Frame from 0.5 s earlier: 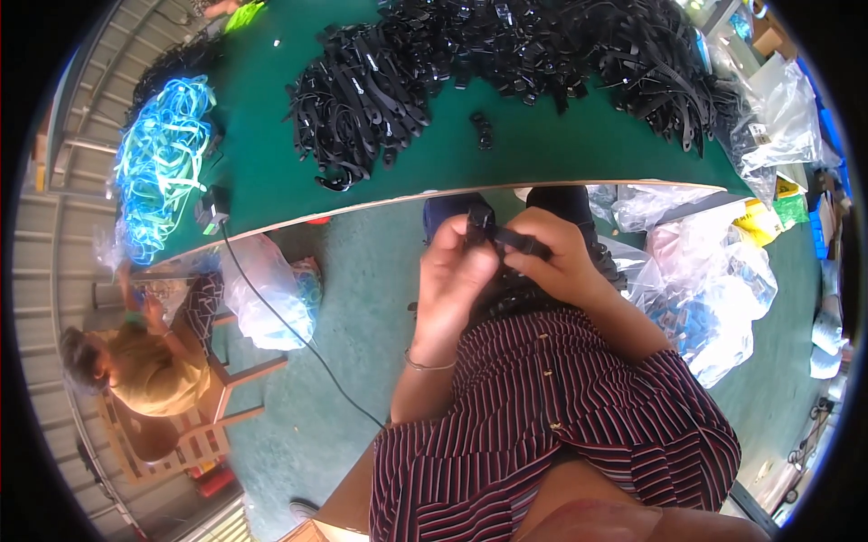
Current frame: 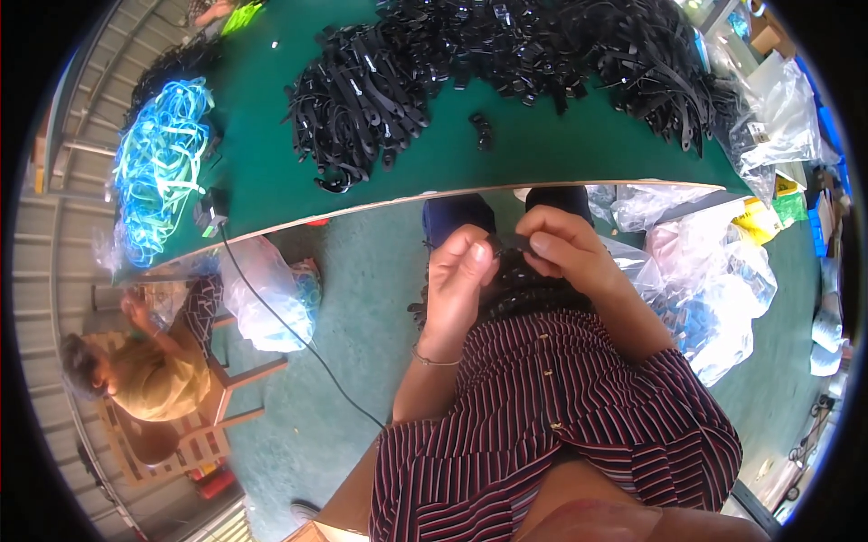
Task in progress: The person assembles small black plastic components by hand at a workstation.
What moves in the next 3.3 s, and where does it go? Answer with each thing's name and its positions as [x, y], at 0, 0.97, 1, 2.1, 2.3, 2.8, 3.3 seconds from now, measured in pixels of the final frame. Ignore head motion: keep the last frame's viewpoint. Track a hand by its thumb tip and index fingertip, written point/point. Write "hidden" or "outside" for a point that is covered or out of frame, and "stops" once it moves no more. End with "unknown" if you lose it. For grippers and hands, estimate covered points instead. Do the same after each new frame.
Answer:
black plastic strap with buckle: [507, 245] [505, 256] [505, 256] [527, 266] [526, 263] [533, 268] [526, 256]
left hand: [478, 244]/[495, 252] [469, 249]/[495, 268] [471, 250]/[496, 268] [490, 254]/[492, 248] [498, 248]/[500, 244] [515, 274]/[513, 255] [498, 263]/[498, 260]
right hand: [531, 236]/[521, 245] [523, 250]/[516, 260] [523, 250]/[516, 261] [540, 279]/[543, 273] [536, 284]/[533, 256] [556, 285]/[552, 258] [529, 272]/[525, 244]

